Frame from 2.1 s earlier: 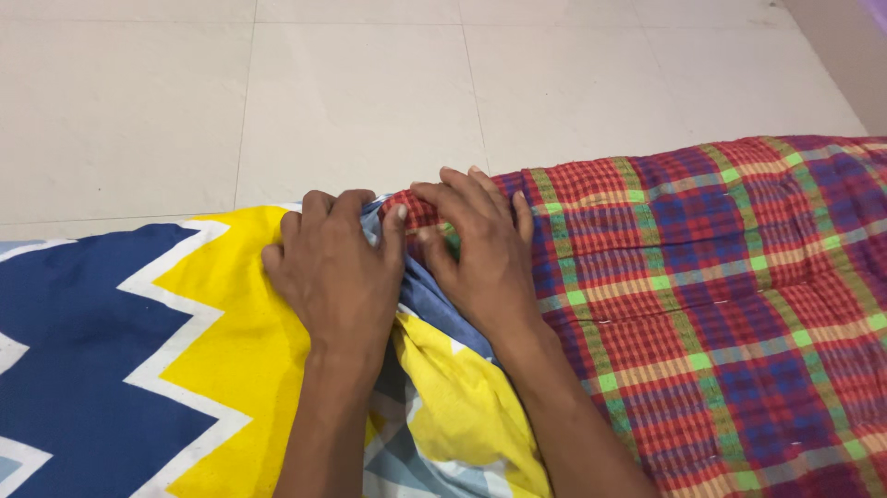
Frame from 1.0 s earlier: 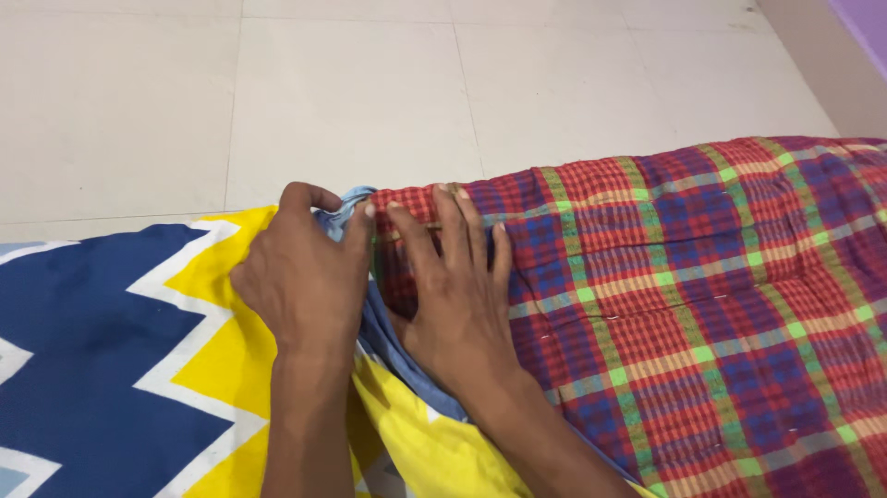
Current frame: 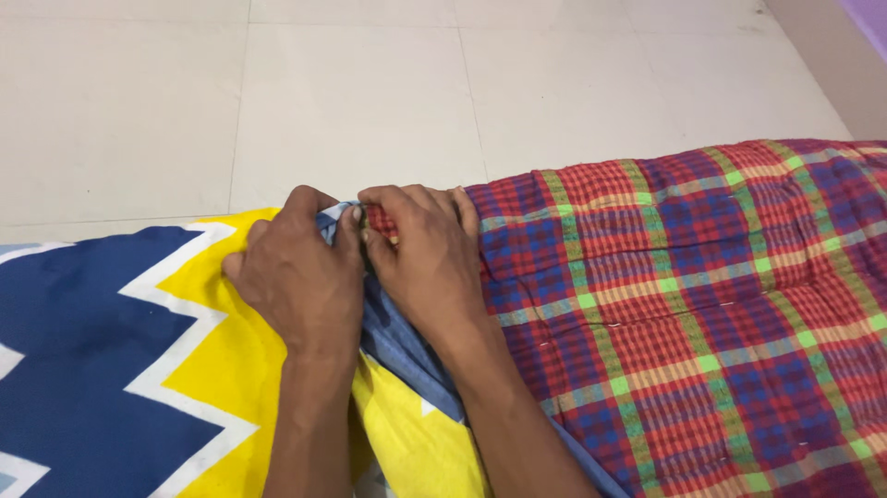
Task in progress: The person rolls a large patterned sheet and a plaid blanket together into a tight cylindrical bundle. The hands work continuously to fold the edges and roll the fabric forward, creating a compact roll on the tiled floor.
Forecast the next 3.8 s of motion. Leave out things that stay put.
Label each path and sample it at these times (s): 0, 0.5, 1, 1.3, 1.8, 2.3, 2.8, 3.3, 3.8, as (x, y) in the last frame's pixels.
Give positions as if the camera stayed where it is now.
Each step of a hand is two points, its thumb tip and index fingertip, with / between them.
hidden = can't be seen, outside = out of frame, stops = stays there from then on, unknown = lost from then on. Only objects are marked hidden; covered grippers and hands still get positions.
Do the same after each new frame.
blue, yellow and white zigzag sheet: (236, 360) (208, 373) (207, 383) (198, 412) (169, 443) (169, 446) (158, 456) (156, 428) (149, 403)
red plaid quilted blanket: (707, 311) (679, 311) (694, 302) (724, 322) (809, 329) (811, 315) (782, 313) (775, 292) (778, 279)
left hand: (352, 216)/(327, 211) (289, 232)/(293, 195) (322, 215)/(297, 208) (338, 210)/(308, 208) (350, 227)/(321, 224) (344, 241)/(316, 232) (374, 231)/(346, 241) (367, 230)/(350, 257) (303, 273)/(300, 210)
right hand: (367, 232)/(367, 199) (361, 229)/(358, 199) (348, 233)/(354, 203) (363, 224)/(372, 200) (372, 230)/(385, 201) (384, 222)/(396, 196) (405, 239)/(392, 201) (396, 220)/(405, 197) (398, 218)/(410, 198)

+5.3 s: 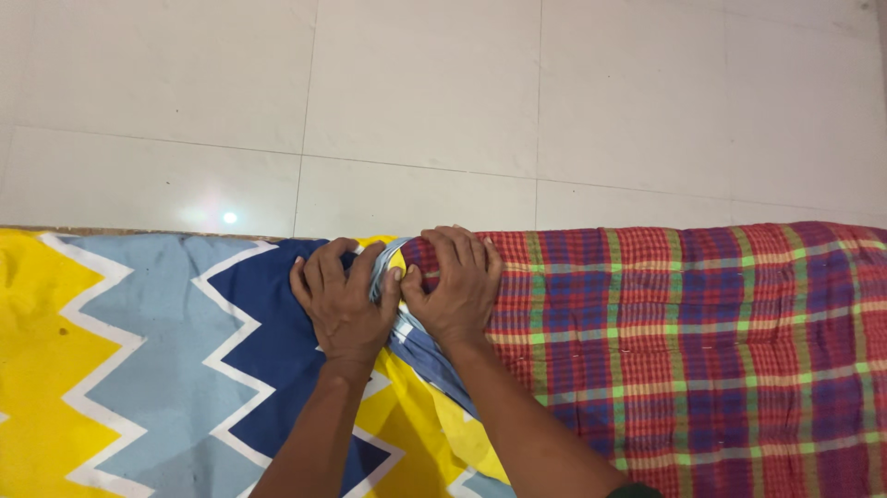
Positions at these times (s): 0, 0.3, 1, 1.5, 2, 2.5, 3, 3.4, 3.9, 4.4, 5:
blue, yellow and white zigzag sheet: (249, 367) (250, 363) (246, 366) (205, 374) (209, 368) (225, 379) (235, 388) (251, 389) (265, 378) (274, 368) (272, 365)
red plaid quilted blanket: (672, 360) (675, 357) (671, 354) (643, 365) (655, 371) (664, 357) (667, 368) (679, 364) (694, 357) (699, 354) (706, 363)
left hand: (391, 270)/(378, 249) (409, 266)/(383, 252) (361, 278)/(361, 253) (363, 269)/(357, 249) (368, 273)/(358, 251) (372, 275)/(363, 251) (377, 274)/(372, 253) (380, 272)/(374, 250) (387, 274)/(381, 250) (391, 271)/(383, 245) (426, 265)/(404, 254)
right hand: (413, 270)/(427, 234) (423, 255)/(428, 234) (418, 260)/(431, 234) (424, 255)/(436, 231) (425, 255)/(439, 230) (431, 257)/(442, 231) (437, 260)/(448, 236) (438, 263)/(451, 236) (443, 265)/(457, 235) (448, 260)/(460, 232) (442, 275)/(462, 239)

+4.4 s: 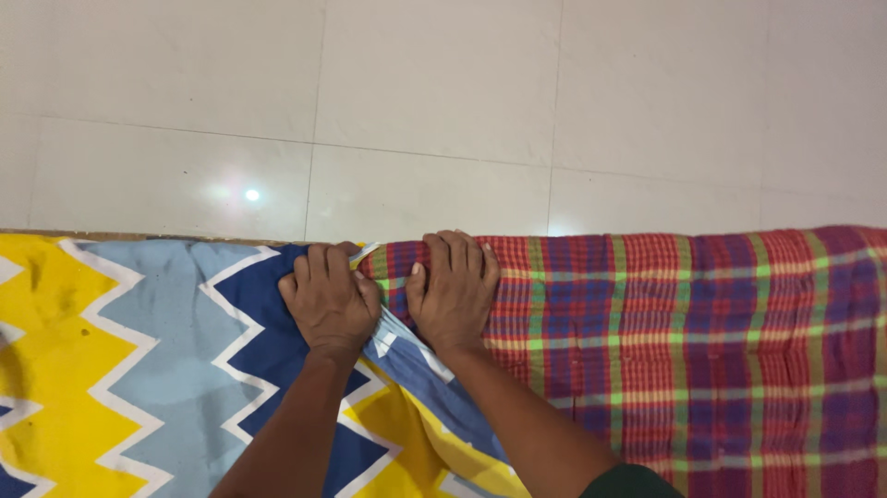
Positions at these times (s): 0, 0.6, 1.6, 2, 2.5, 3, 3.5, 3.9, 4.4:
blue, yellow and white zigzag sheet: (243, 369) (241, 366) (226, 372) (223, 367) (218, 358) (205, 347) (213, 349) (211, 373) (209, 390)
red plaid quilted blanket: (654, 362) (660, 371) (632, 369) (629, 364) (626, 362) (620, 368) (628, 360) (617, 360) (608, 363)
left hand: (360, 276)/(353, 250) (395, 270)/(374, 258) (350, 295)/(338, 325) (331, 292)/(339, 257) (340, 279)/(331, 257) (345, 278)/(332, 252) (350, 280)/(336, 252) (346, 281)/(332, 257) (339, 288)/(325, 263)

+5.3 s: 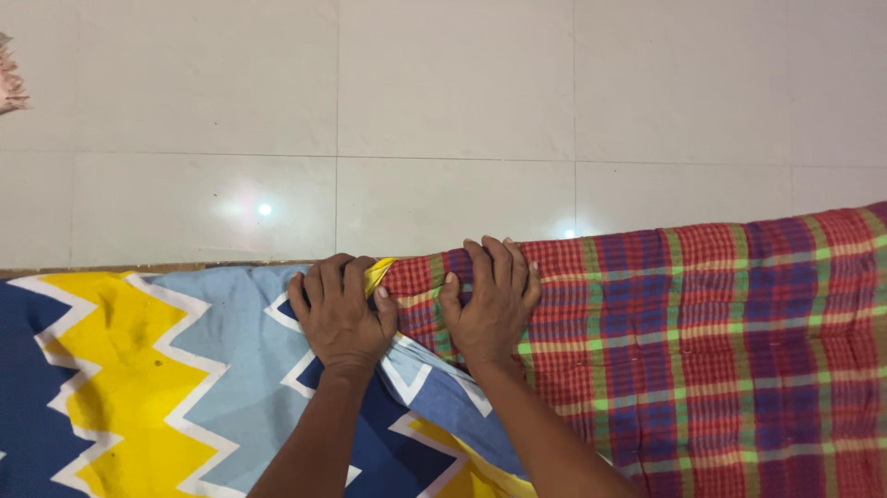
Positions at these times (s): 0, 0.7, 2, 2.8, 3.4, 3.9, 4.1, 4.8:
blue, yellow and white zigzag sheet: (277, 385) (327, 367) (315, 376) (315, 378) (301, 387) (302, 394) (303, 394) (328, 394)
red plaid quilted blanket: (675, 356) (718, 359) (691, 356) (693, 356) (685, 361) (688, 371) (691, 374) (713, 379)
left hand: (383, 287)/(368, 264) (452, 270)/(419, 257) (411, 291)/(417, 264) (349, 271)/(342, 293) (360, 272)/(349, 271) (371, 275)/(361, 277) (377, 276)/(365, 275) (421, 282)/(404, 294)
right hand: (453, 277)/(471, 245) (468, 272)/(487, 244) (469, 274)/(485, 247) (472, 272)/(487, 246) (474, 271)/(489, 247) (453, 275)/(455, 253) (417, 287)/(434, 262) (458, 272)/(462, 258)

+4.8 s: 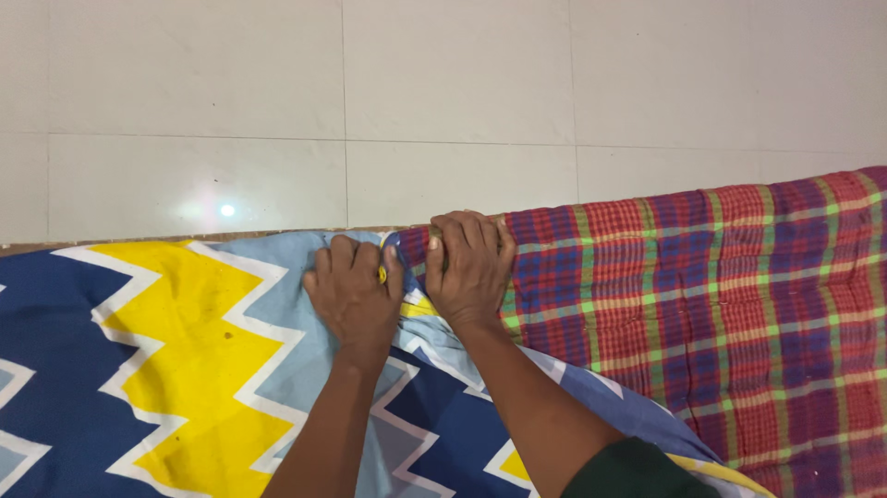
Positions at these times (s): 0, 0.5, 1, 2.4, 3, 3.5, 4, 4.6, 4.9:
blue, yellow and white zigzag sheet: (302, 369) (299, 361) (280, 359) (284, 379) (291, 387) (301, 386) (305, 390) (341, 370) (333, 373)
red plaid quilted blanket: (686, 322) (688, 311) (668, 306) (673, 322) (679, 330) (687, 333) (688, 329) (714, 318) (703, 320)
left hand: (395, 249)/(378, 262) (323, 276)/(310, 278) (373, 244)/(335, 249) (366, 257)/(344, 255) (373, 257)/(348, 251) (380, 255)/(357, 251) (381, 258)/(360, 255) (443, 245)/(404, 242) (428, 242)/(403, 249)
right hand: (433, 236)/(436, 223) (434, 237)/(439, 221) (424, 239)/(433, 218) (438, 239)/(446, 220) (446, 245)/(453, 228) (454, 247)/(461, 229) (458, 248)/(464, 227) (464, 253)/(462, 225) (446, 240)/(447, 226)

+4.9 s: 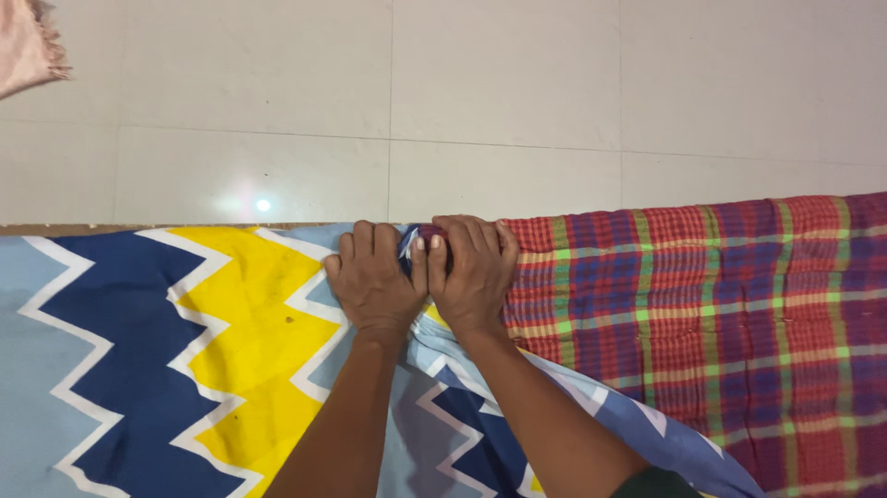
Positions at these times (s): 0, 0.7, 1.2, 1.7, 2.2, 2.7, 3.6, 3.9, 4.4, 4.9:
blue, yellow and white zigzag sheet: (316, 365) (301, 364) (296, 361) (297, 359) (296, 355) (297, 360) (301, 372) (308, 367) (305, 363) (299, 364)
red plaid quilted blanket: (700, 335) (681, 343) (673, 334) (672, 330) (674, 330) (675, 331) (692, 352) (694, 352) (685, 342) (684, 340)
left hand: (420, 239)/(395, 245) (404, 237)/(395, 252) (361, 287)/(347, 291) (394, 239)/(371, 247) (336, 248)/(329, 255) (338, 232)/(328, 242) (342, 238)/(328, 243) (353, 246)/(344, 224) (375, 238)/(368, 221) (362, 228)/(346, 236)
right hand: (436, 237)/(439, 223) (425, 234)/(435, 222) (406, 238)/(436, 223) (414, 236)/(441, 224) (416, 235)/(441, 223) (417, 235)/(440, 221) (378, 301)/(381, 303) (388, 240)/(395, 231) stops

